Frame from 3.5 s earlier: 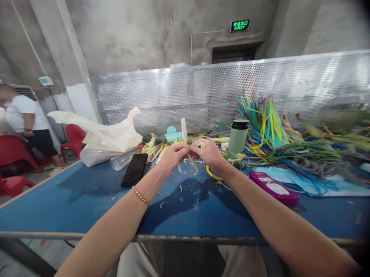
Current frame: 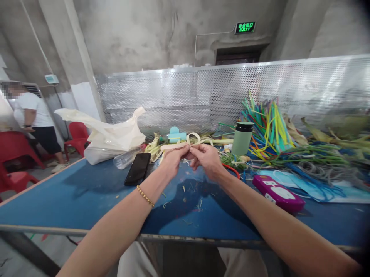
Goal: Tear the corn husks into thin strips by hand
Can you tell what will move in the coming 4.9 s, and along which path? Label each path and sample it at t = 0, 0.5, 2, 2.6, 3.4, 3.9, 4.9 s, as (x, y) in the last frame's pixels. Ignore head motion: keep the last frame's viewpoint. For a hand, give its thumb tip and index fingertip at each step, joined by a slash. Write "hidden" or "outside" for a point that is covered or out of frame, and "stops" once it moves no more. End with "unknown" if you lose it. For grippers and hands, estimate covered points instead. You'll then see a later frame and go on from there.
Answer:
right hand: (190, 148)/(191, 151) (194, 145)/(193, 146) (195, 143)/(195, 145) (196, 145)/(197, 152) (197, 143)/(199, 136) (196, 148)/(196, 151) (195, 149)/(196, 153)

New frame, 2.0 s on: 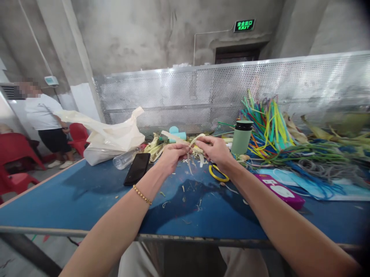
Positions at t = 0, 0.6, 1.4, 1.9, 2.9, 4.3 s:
pale corn husk strip: (190, 145) (191, 147) (190, 149) (194, 146) (192, 150) (191, 154)
left hand: (192, 149)/(193, 149) (196, 151)/(195, 155) (196, 154)/(193, 159) (195, 154)/(195, 155) (195, 152)/(194, 155) (196, 154)/(195, 159)
right hand: (194, 143)/(194, 145) (195, 145)/(196, 152) (196, 143)/(198, 136) (195, 148)/(195, 151) (194, 148)/(195, 153) (194, 148)/(196, 155)

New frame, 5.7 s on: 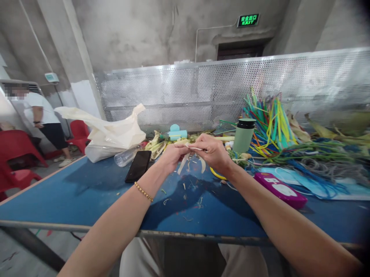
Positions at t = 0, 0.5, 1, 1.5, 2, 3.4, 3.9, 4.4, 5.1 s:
pale corn husk strip: (190, 152) (188, 152) (190, 147) (186, 144) (187, 148) (192, 144) (190, 144) (189, 141) (190, 147)
left hand: (194, 151)/(193, 150) (192, 150)/(192, 148) (192, 145)/(191, 144) (188, 144)/(184, 143) (190, 149)/(186, 148) (193, 144)/(190, 147) (189, 144)/(186, 145) (185, 143)/(183, 143) (191, 147)/(187, 149)
right hand: (192, 148)/(186, 148) (193, 148)/(186, 146) (203, 147)/(186, 141) (186, 157)/(178, 157) (189, 152)/(186, 155) (198, 142)/(200, 145) (194, 149)/(191, 150) (196, 145)/(192, 146) (192, 144)/(191, 143)

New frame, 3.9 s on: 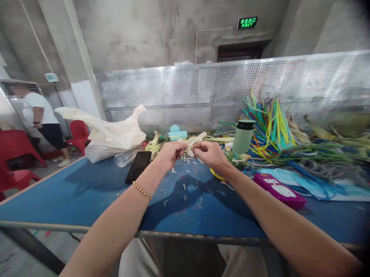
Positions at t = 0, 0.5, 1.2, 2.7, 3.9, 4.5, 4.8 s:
pale corn husk strip: (190, 145) (189, 142) (190, 148) (194, 148) (186, 153) (184, 154) (189, 151)
left hand: (189, 145)/(186, 146) (185, 144)/(183, 144) (191, 148)/(187, 150) (199, 152)/(192, 158) (185, 153)/(179, 154) (183, 153)/(182, 155) (190, 155)/(184, 157)
right hand: (194, 150)/(191, 151) (196, 146)/(192, 147) (192, 145)/(191, 144) (197, 147)/(195, 148) (197, 152)/(191, 151) (187, 158)/(186, 161) (193, 148)/(190, 149)

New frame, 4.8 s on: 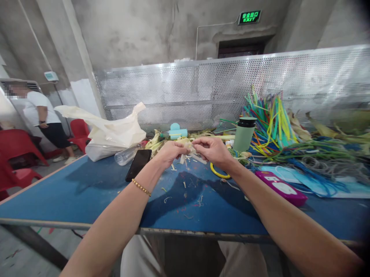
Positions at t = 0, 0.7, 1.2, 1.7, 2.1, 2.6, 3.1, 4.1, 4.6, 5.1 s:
pale corn husk strip: (189, 149) (190, 148) (190, 148) (191, 148) (191, 148) (193, 149) (192, 157) (192, 149) stops
left hand: (191, 153)/(184, 155) (194, 151)/(191, 153) (193, 150)/(187, 147) (196, 150)/(192, 149) (197, 152)/(190, 149) (198, 155)/(189, 153) (197, 159)/(192, 158) (199, 155)/(194, 154) (197, 145)/(195, 150) (197, 146)/(191, 152)
right hand: (193, 146)/(190, 147) (195, 147)/(192, 149) (195, 147)/(192, 149) (196, 147)/(194, 150) (195, 147)/(196, 148) (197, 149)/(196, 144) (191, 150)/(193, 155) (196, 142)/(195, 150) (195, 146)/(196, 150) (198, 144)/(200, 149)

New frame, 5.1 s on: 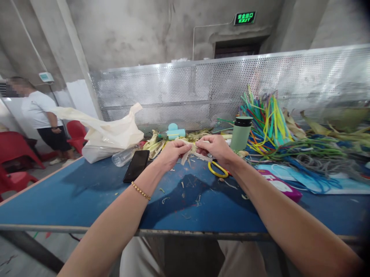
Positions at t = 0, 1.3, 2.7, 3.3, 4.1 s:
pale corn husk strip: (192, 148) (189, 145) stops
left hand: (194, 146)/(189, 152) (194, 146)/(190, 149) (191, 145)/(186, 146) stops
right hand: (195, 144)/(197, 149) (192, 146)/(195, 151) (188, 151)/(191, 157) (187, 153)/(190, 160) (188, 147)/(193, 157)

